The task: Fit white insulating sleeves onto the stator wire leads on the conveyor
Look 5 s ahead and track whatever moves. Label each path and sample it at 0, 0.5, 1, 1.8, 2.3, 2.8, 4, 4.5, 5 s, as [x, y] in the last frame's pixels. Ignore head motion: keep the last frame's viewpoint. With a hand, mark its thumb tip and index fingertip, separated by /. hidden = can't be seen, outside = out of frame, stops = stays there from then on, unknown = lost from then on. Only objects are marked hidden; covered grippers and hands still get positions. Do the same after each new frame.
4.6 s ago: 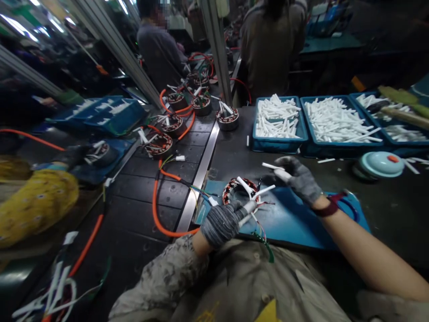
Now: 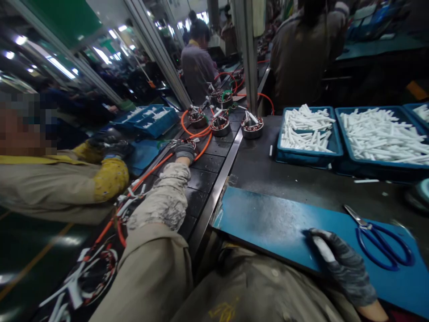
copper-wound stator with orange cable: [186, 147] [211, 172] [247, 207] [265, 223] [278, 224] [275, 227] [281, 228] [261, 213] [263, 212]
handful of white sleeves: hidden hidden hidden hidden hidden hidden hidden [292, 134] [315, 132]
right hand: [316, 241]/[309, 232] [312, 237]/[306, 231] [268, 231]/[264, 212] [279, 207]/[270, 206] [304, 231]/[284, 212] [274, 227]/[283, 225] [324, 155]/[324, 144] [284, 143]/[284, 132] [305, 132]/[306, 128]

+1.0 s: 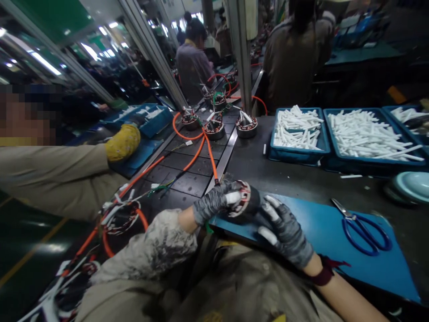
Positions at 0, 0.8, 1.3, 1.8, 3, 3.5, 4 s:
copper-wound stator with orange cable: [241, 200] [259, 216] [271, 217] [268, 219] [274, 219] [255, 208] [256, 206]
handful of white sleeves: hidden hidden hidden hidden hidden [285, 133] [306, 132]
left hand: [243, 197]/[247, 190] [255, 206]/[255, 192] [271, 216]/[274, 207] [266, 219]/[264, 217] [255, 249]/[263, 217] [258, 231]/[252, 211] [249, 229]/[253, 215]
right hand: [262, 225]/[258, 207] [272, 202]/[264, 201] [295, 223]/[277, 206] [267, 219]/[276, 219] [314, 152]/[314, 143] [277, 142]/[277, 131] [297, 132]/[297, 128]

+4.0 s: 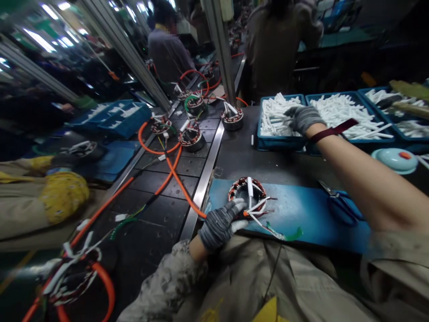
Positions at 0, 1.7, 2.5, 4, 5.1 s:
copper-wound stator with orange cable: [247, 198] [250, 193] [248, 194] [248, 197] [230, 204]
handful of white sleeves: [290, 119] [289, 166] stops
white insulating sleeve: hidden [263, 199] [262, 201] [269, 191] [249, 191]
white insulating sleeve: hidden hidden hidden [280, 206] [253, 207]
left hand: [243, 220]/[246, 206] [245, 214]/[256, 200] [245, 214]/[257, 205] [252, 218]/[253, 202] [234, 225]/[230, 213]
right hand: [281, 120]/[281, 116] [269, 197]/[265, 196] [264, 189]/[269, 197] [282, 206]/[278, 202] [293, 205]/[288, 202]

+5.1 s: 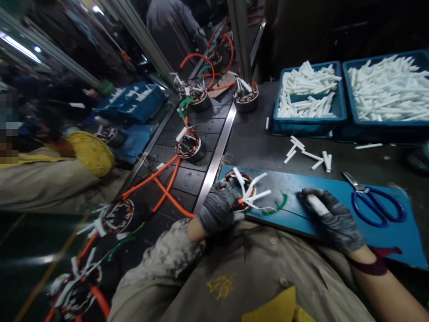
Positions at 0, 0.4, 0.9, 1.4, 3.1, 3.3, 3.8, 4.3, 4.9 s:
copper-wound stator with orange cable: [238, 191] [176, 193] [145, 225] stops
copper-wound stator with orange cable: [190, 148] [190, 148] [186, 148] hidden [255, 187] [263, 187] [273, 190] [266, 192] [265, 194]
white insulating sleeve: [259, 178] [185, 179] hidden hidden hidden hidden hidden hidden hidden
white insulating sleeve: [262, 194] [184, 185] hidden hidden hidden hidden hidden hidden hidden
left hand: [242, 210]/[239, 199] [185, 200]/[174, 192] [198, 158]/[189, 150] unknown
right hand: [307, 197]/[302, 193] [301, 199]/[296, 196] [302, 200]/[297, 196] [300, 199]/[297, 195] [257, 190]/[256, 191] [282, 181]/[276, 176] [286, 179]/[286, 181] [285, 199]/[272, 185] [268, 190]/[264, 187]

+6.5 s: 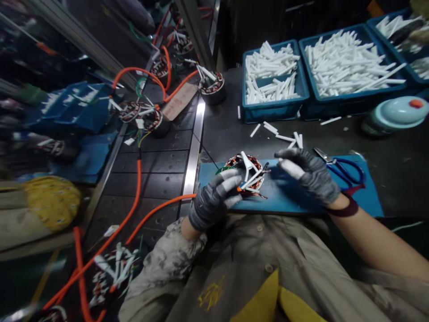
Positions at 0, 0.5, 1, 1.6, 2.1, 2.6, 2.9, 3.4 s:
white insulating sleeve: [283, 160] [263, 164] [266, 179] [270, 177] [274, 175] [275, 158] stops
white insulating sleeve: [301, 140] [301, 140] [301, 140] [301, 140] [299, 139] [302, 172] [285, 183] [279, 183]
left hand: [239, 194]/[241, 177] [233, 192]/[246, 184] [245, 188]/[255, 176] [247, 190]/[252, 176] [270, 197]/[267, 195] [270, 189]/[267, 165] [252, 189]/[255, 175] [257, 186]/[262, 178]
right hand: [279, 161]/[274, 154] [263, 170]/[252, 166] [271, 175]/[268, 186] unknown

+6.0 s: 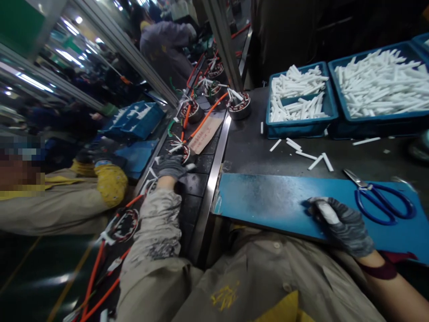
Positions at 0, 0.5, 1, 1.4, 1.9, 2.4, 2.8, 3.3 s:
copper-wound stator with orange cable: [178, 155] [197, 162] [264, 197] [272, 204] [270, 194] [269, 196] [271, 196] [277, 195]
left hand: [200, 160]/[189, 153] [216, 172]/[205, 160] unknown
right hand: [317, 202]/[308, 204] [315, 201]/[306, 202] [279, 216]/[274, 203] [267, 215]/[259, 198] [296, 206]/[283, 193] [280, 197]/[274, 192] [273, 196]/[273, 195] [299, 195]/[297, 186]

